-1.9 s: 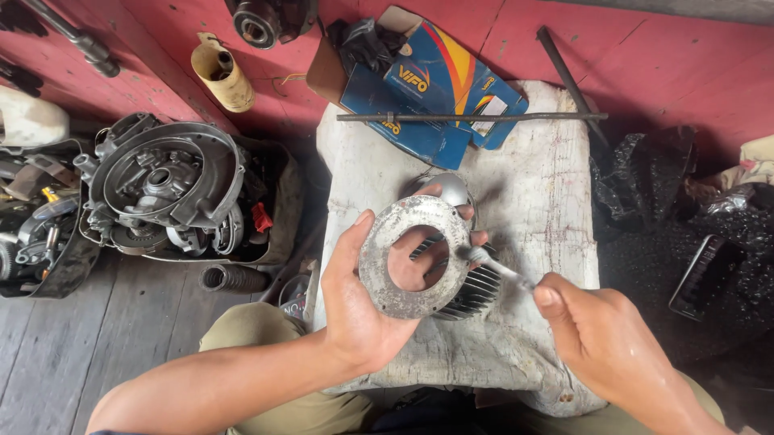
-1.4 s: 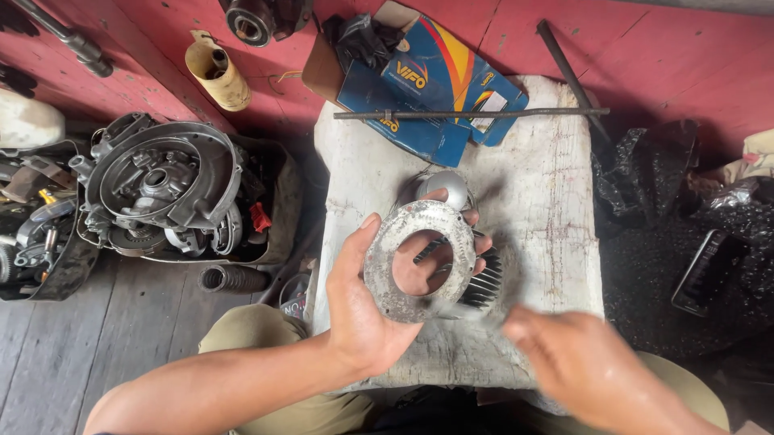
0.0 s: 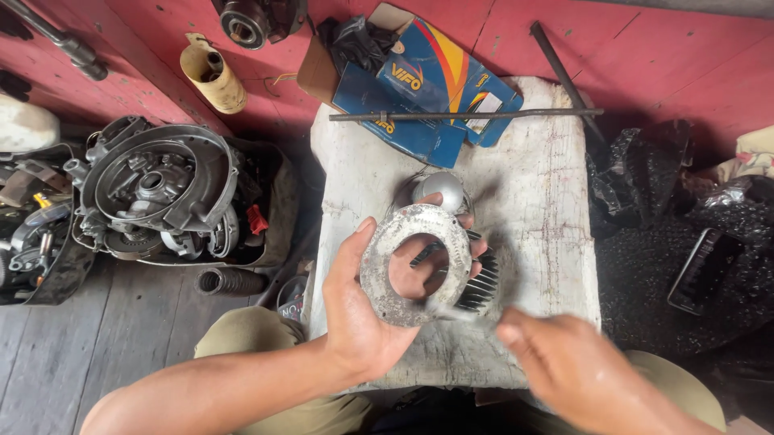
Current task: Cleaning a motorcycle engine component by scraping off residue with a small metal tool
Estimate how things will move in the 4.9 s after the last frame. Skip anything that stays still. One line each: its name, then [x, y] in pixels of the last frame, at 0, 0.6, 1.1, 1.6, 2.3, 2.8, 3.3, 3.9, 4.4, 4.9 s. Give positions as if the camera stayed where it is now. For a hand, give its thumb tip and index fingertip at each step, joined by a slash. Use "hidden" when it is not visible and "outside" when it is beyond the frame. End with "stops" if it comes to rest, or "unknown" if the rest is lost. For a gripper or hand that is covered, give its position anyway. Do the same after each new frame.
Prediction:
flat metal ring plate: [415, 265] [413, 262] [414, 258] [414, 262] [411, 259] [411, 262] [414, 264] [418, 268] [454, 305] [457, 315]
small silvery toothbrush-like cleaning tool: [481, 320] [490, 317] [485, 320] [509, 278] [491, 314] [519, 273] [476, 331] [471, 331] [469, 327] [490, 300]
left hand: [370, 222]/[435, 207] [367, 219]/[436, 201] [365, 216]/[434, 194] [363, 218]/[438, 195] [361, 217]/[437, 191] [362, 221]/[437, 196] [368, 221]/[440, 200] [375, 223]/[449, 215] [440, 257]/[498, 259] [445, 263]/[501, 265]
right hand: [503, 335]/[513, 345] [515, 330]/[507, 335] [506, 338]/[512, 347] [540, 298]/[560, 326] [510, 331]/[526, 360] [546, 296]/[557, 325] [501, 343]/[515, 358] [497, 344]/[510, 356] [499, 340]/[495, 326] [515, 321]/[511, 322]

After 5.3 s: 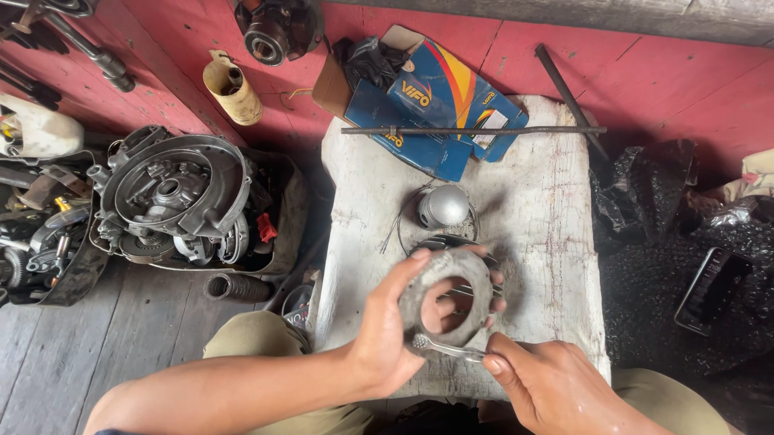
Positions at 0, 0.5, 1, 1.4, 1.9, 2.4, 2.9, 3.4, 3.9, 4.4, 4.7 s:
flat metal ring plate: [446, 302] [417, 270] [454, 320] [447, 312] [418, 280] [434, 295] [444, 313] [452, 318] stops
small silvery toothbrush-like cleaning tool: [462, 353] [508, 291] [497, 306] [514, 289] [499, 302] [463, 344] [507, 287] [505, 302] [468, 351] [504, 306] [501, 306]
left hand: [427, 250]/[486, 254] [376, 226]/[450, 209] [443, 267]/[500, 270] [438, 266]/[494, 262] [385, 239]/[449, 219] [403, 255]/[466, 238] [424, 264]/[483, 254] [444, 272]/[500, 270] [452, 281]/[502, 281] [447, 274]/[501, 272] [446, 275]/[499, 271]
right hand: [493, 363]/[496, 359] [538, 314]/[552, 329] [520, 328]/[518, 332] [542, 313]/[551, 327] [525, 327]/[539, 336] [491, 358]/[491, 353] [535, 314]/[544, 331] [532, 321]/[551, 346] [495, 362]/[497, 364] [528, 324]/[542, 345] [527, 322]/[543, 348]

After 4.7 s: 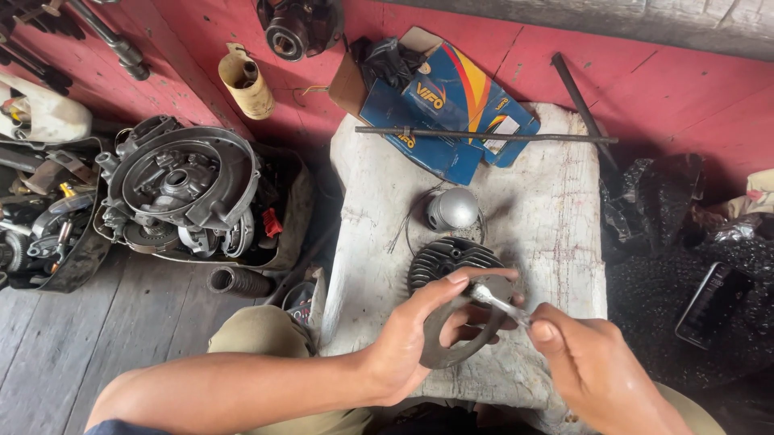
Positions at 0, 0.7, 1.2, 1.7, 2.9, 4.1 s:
flat metal ring plate: [467, 321] [467, 322] [453, 296] [430, 273] [431, 275] [436, 276]
small silvery toothbrush-like cleaning tool: [512, 311] [484, 342] [496, 325] [496, 329] [526, 296] [513, 308]
left hand: [464, 276]/[516, 275] [464, 278]/[513, 278] [432, 250]/[497, 244] [390, 233]/[461, 210] [391, 235]/[462, 215] [395, 233]/[468, 217]
right hand: [537, 328]/[552, 354] [510, 354]/[501, 350] [527, 342]/[534, 349] [522, 347]/[523, 356] [553, 314]/[570, 347] [538, 325]/[544, 353]

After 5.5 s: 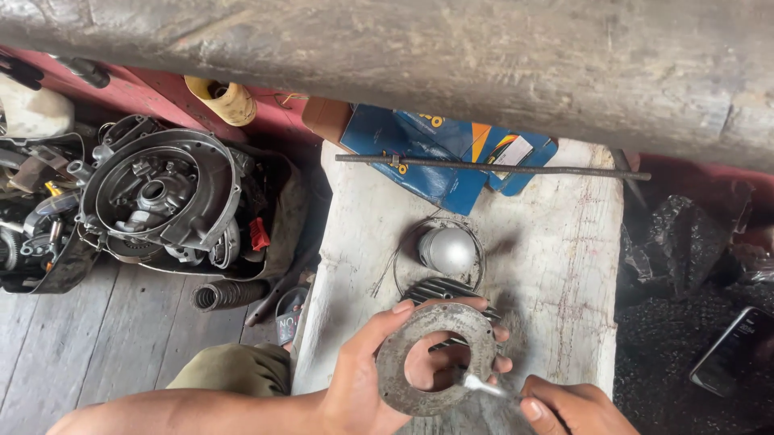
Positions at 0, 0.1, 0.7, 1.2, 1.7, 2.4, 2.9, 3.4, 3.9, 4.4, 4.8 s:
flat metal ring plate: [437, 359] [437, 364] [413, 399] [387, 415] [414, 429] outside outside outside outside outside outside
small silvery toothbrush-like cleaning tool: [505, 395] [498, 403] [490, 406] [485, 366] [488, 394] [518, 396] [500, 405] [506, 390] [509, 386] [489, 399] [469, 418]
left hand: [408, 306]/[484, 306] [410, 309]/[485, 311] [367, 347]/[463, 321] [330, 360]/[422, 341] [371, 373]/[468, 356] [417, 418]/[500, 387] [436, 420]/[510, 412] [428, 403]/[501, 402] [415, 388]/[502, 405] [428, 403]/[510, 418] [421, 384]/[495, 401]
right hand: [524, 400]/[510, 405] [519, 409]/[500, 403] [516, 430]/outside [520, 408]/[558, 423] [518, 424]/[534, 433] [543, 433]/outside outside [529, 427]/outside [536, 423]/outside [522, 431]/outside outside/[494, 420]

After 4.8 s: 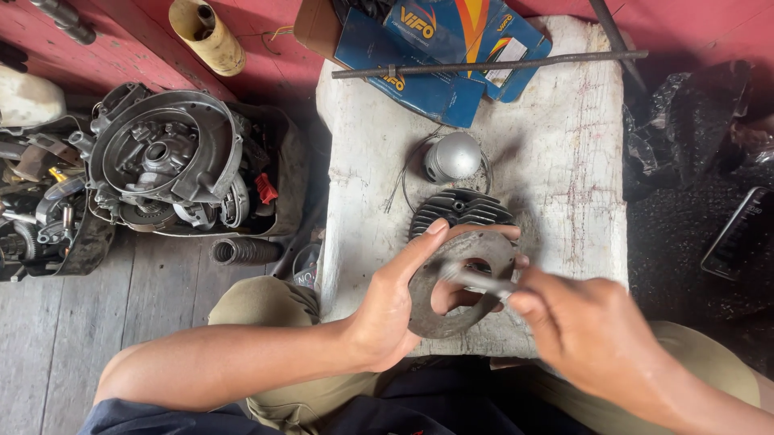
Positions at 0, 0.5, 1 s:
flat metal ring plate: [463, 284] [459, 277] [447, 266]
small silvery toothbrush-like cleaning tool: [491, 284] [494, 279] [471, 299]
left hand: [442, 222]/[514, 235] [446, 222]/[512, 227] [425, 215]/[493, 211]
right hand: [520, 300]/[515, 285] [529, 294]/[533, 292] [501, 313]/[508, 310]

